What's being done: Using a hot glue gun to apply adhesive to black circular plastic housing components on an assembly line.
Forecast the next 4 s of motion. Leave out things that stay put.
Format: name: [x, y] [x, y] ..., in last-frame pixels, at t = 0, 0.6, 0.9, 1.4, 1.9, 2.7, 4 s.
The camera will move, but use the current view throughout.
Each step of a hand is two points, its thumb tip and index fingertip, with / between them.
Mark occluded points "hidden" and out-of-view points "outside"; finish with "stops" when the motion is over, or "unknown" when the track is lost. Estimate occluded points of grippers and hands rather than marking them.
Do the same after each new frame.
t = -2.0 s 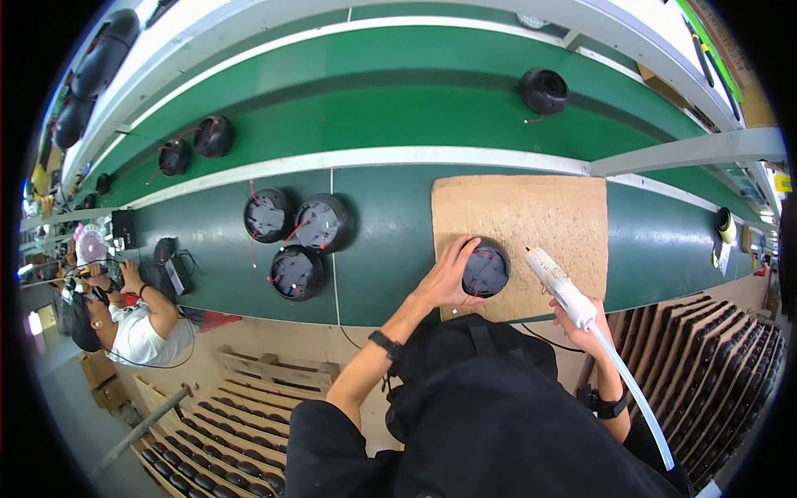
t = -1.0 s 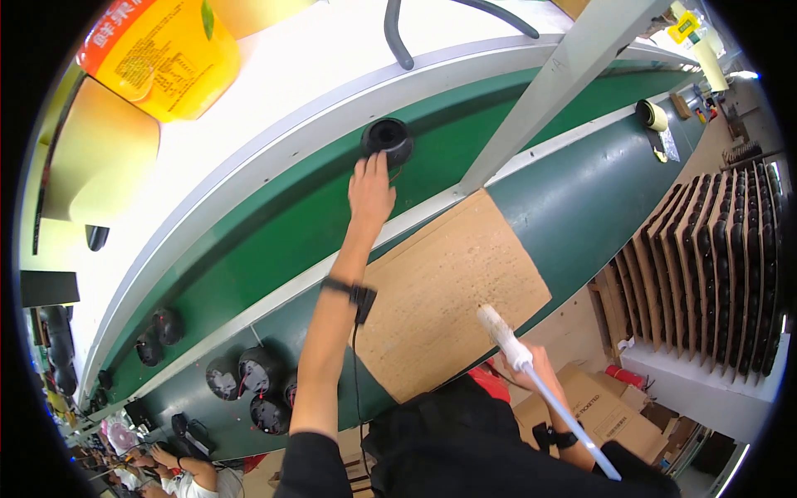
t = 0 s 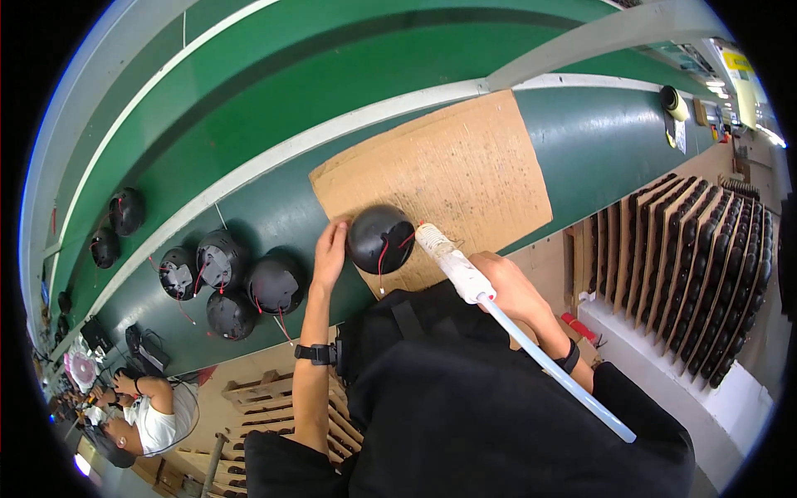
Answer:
white hot glue gun: [458, 266] [436, 279] [413, 271] [399, 267] [395, 263] [402, 263] [425, 243]
black round housing: [381, 239] [366, 224] [359, 219] stops
left hand: [343, 223]/[349, 219] [352, 229]/[355, 191] [323, 236]/[321, 222] [349, 194]/[353, 189] [348, 190]/[356, 181] [331, 242]/[338, 235] [337, 238]/[337, 236]
right hand: [467, 293]/[475, 274] [446, 307]/[457, 286] [426, 299]/[435, 273] [415, 282]/[424, 264] [412, 275]/[419, 258] [420, 276]/[427, 261] [438, 272]/[437, 250]

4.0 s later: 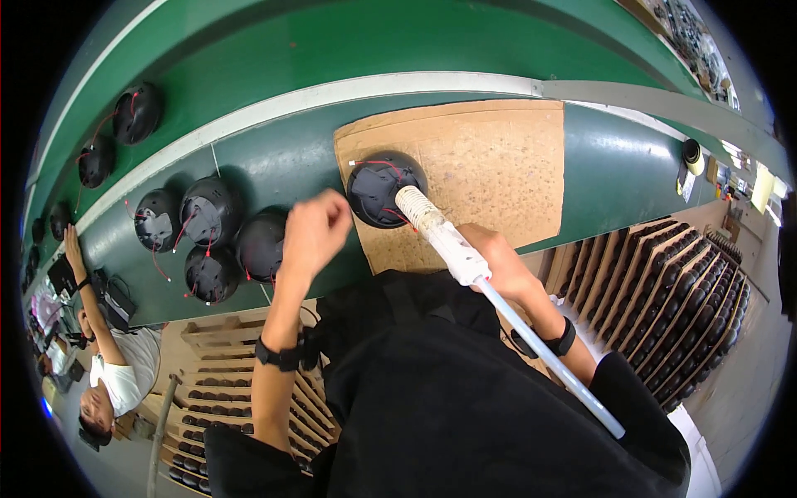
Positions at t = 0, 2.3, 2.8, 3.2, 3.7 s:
white hot glue gun: [445, 238] [451, 219] [445, 226] stops
right hand: [453, 272]/[455, 248] [458, 249]/[452, 236] [446, 249]/[442, 239] [441, 252]/[438, 239] [443, 253]/[446, 241]

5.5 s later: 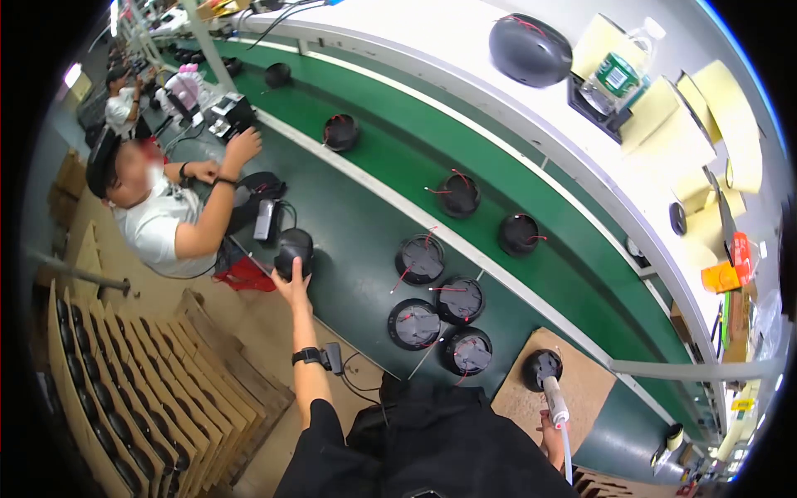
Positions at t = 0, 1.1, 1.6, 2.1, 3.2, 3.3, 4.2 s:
white hot glue gun: [555, 402] [551, 409] [550, 410] [544, 408] [548, 415] [546, 415] [554, 403]
black round housing: [530, 50] [530, 50] [530, 50] [530, 50] [312, 254] [314, 253] [326, 260]
left hand: [299, 257]/[282, 259] [312, 267]/[281, 263] [314, 284]/[299, 274] [481, 163]/[470, 119] [320, 269]/[287, 252] [322, 268]/[289, 249] [519, 391]/[509, 395]

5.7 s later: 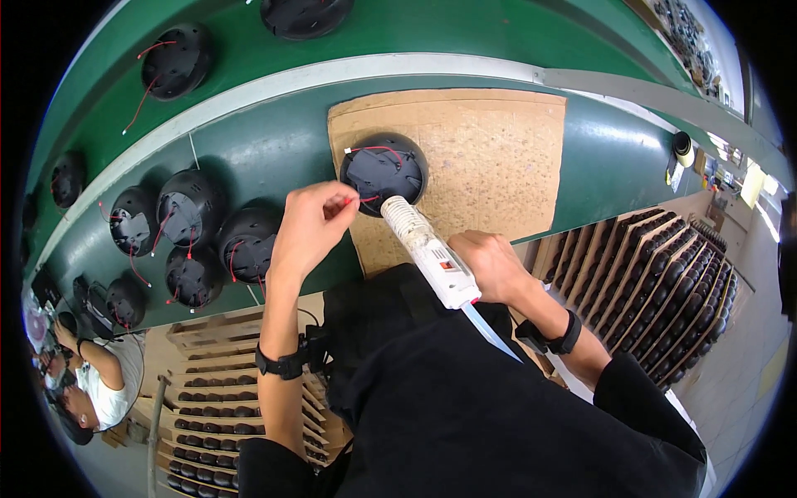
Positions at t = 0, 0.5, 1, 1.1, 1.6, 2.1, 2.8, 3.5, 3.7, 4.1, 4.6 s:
white hot glue gun: [432, 254] [439, 243] [505, 239] [505, 241] [506, 252] [516, 184] [498, 160] stops
black round housing: [250, 243] [250, 243] [250, 243] [250, 243] [250, 243] [250, 243] [245, 328] [250, 396] [250, 462] outside outside
black round housing: [384, 174] [384, 174] [384, 174] [384, 174] [384, 174] [384, 174] [378, 182] [391, 202] [292, 421] outside outside
black round housing: [176, 61] [176, 61] [176, 61] [211, 45] [251, 100] [240, 101] stops
black round housing: [305, 15] [305, 15] [305, 15] [305, 15] [305, 15] [369, 48] [324, 75] stops
left hand: [353, 203]/[353, 199] [353, 227]/[351, 219] [266, 128]/[230, 94] [234, 71]/[170, 42] [272, 137]/[247, 58] [372, 83]/[359, 6] [305, 252]/[270, 199] [286, 385]/[219, 387] [273, 451]/[224, 459] outside outside
right hand: [446, 276]/[456, 257] [446, 279]/[458, 253] [495, 264]/[489, 243] [492, 265]/[486, 246] [491, 271]/[488, 255] [506, 211]/[517, 198] [396, 212]/[409, 138] [397, 219]/[407, 141] [345, 384]/[323, 455] outside outside

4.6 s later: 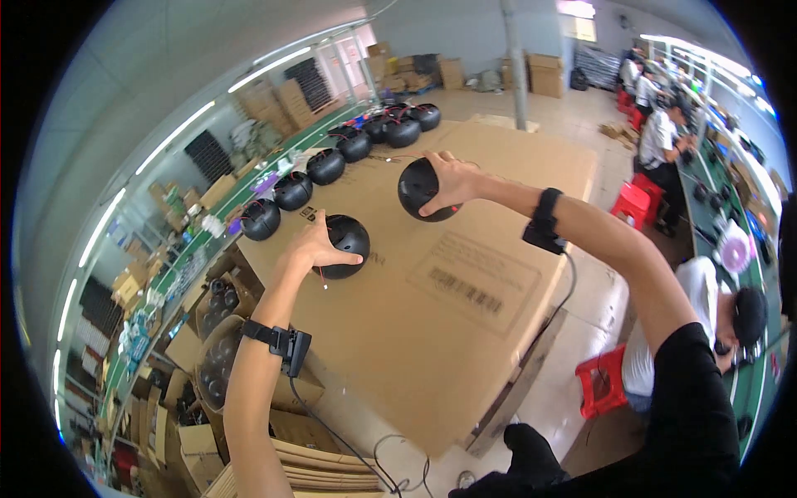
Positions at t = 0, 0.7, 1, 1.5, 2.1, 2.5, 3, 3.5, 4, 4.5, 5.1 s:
black round housing: [340, 245] [345, 167] stops
black round housing: [428, 189] [371, 153] [379, 143] stops
black round housing: hidden hidden hidden hidden hidden hidden hidden [523, 492] [372, 336] hidden hidden
black round housing: outside outside outside outside outside outside [511, 495] [314, 201] [316, 188] stops
left hand: [359, 263]/[318, 209] [351, 203]/[330, 193] [381, 257]/[381, 231] [422, 422]/[433, 393] outside outside outside/[537, 473] [325, 208]/[281, 184] [348, 383]/[334, 281] [359, 208]/[346, 194] outside/[555, 483]
right hand: [424, 215]/[424, 151] [373, 165]/[389, 150] [404, 197]/[397, 187] [582, 413]/[577, 403] unknown

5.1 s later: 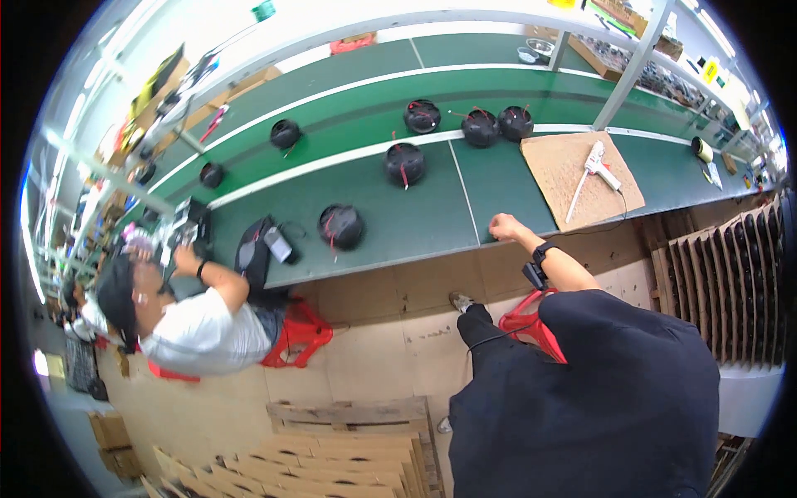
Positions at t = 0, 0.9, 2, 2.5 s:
black round housing: [405, 164] [401, 199] outside outside
left hand: outside [419, 218]/[369, 197] unknown
right hand: [491, 232]/[492, 235] [503, 222]/[508, 232] [258, 431]/[233, 412] outside

